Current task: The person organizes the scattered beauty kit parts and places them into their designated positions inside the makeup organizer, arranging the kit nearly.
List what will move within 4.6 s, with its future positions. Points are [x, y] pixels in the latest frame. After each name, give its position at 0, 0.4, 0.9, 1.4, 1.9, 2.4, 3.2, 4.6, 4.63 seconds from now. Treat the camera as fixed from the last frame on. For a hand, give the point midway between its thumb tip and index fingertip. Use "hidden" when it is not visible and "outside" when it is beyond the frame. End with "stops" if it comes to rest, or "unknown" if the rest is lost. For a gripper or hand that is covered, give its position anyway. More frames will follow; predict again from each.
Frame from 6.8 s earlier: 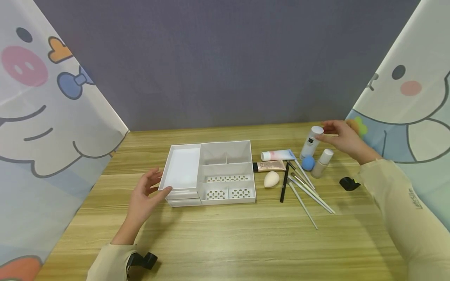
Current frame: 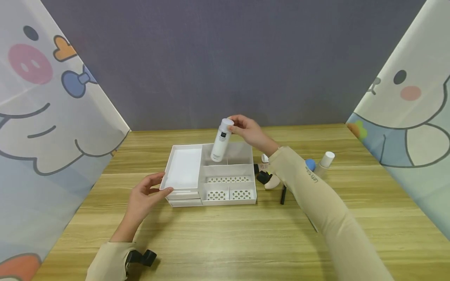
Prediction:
white bottle with black label: [221, 140] [216, 145] [213, 151] [210, 153] stops
right hand: [226, 123] [218, 131] [211, 142] [207, 148] [205, 148] [205, 146] [226, 131] [287, 128] [289, 128]

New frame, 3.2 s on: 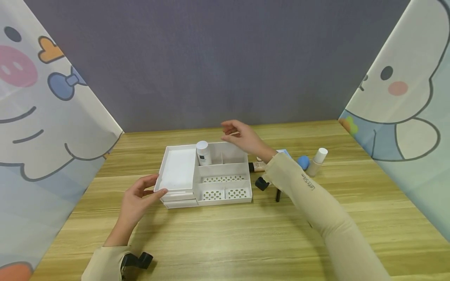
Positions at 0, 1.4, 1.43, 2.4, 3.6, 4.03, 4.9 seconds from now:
beige foundation bottle with white cap: [317, 162] [317, 162] [317, 162] [317, 162] [317, 162] [317, 161] [312, 151]
right hand: [220, 130] [281, 126] [283, 126] [317, 138] [325, 156] [325, 155] [322, 142]

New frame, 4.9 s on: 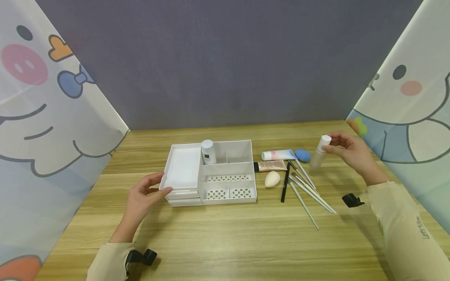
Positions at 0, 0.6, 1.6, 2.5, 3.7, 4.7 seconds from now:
beige foundation bottle with white cap: [320, 152] [314, 146] [288, 138] [260, 142] [233, 145] [221, 148]
right hand: [329, 143] [322, 136] [295, 126] [263, 130] [232, 135] [218, 139]

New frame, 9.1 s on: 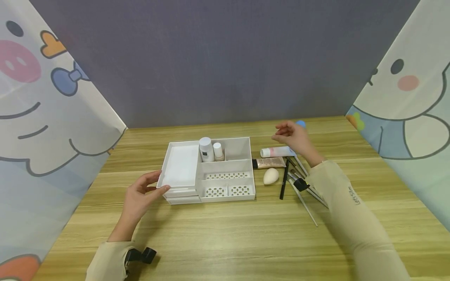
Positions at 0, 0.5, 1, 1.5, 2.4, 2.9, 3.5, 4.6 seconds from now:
white, pink and blue tube: [277, 152] [277, 152] [277, 152] [276, 153] [277, 152] [276, 150] [273, 146] [268, 137]
right hand: [276, 132] [290, 139] [294, 147] [291, 148] [290, 152] [291, 149] [291, 145] [287, 129]

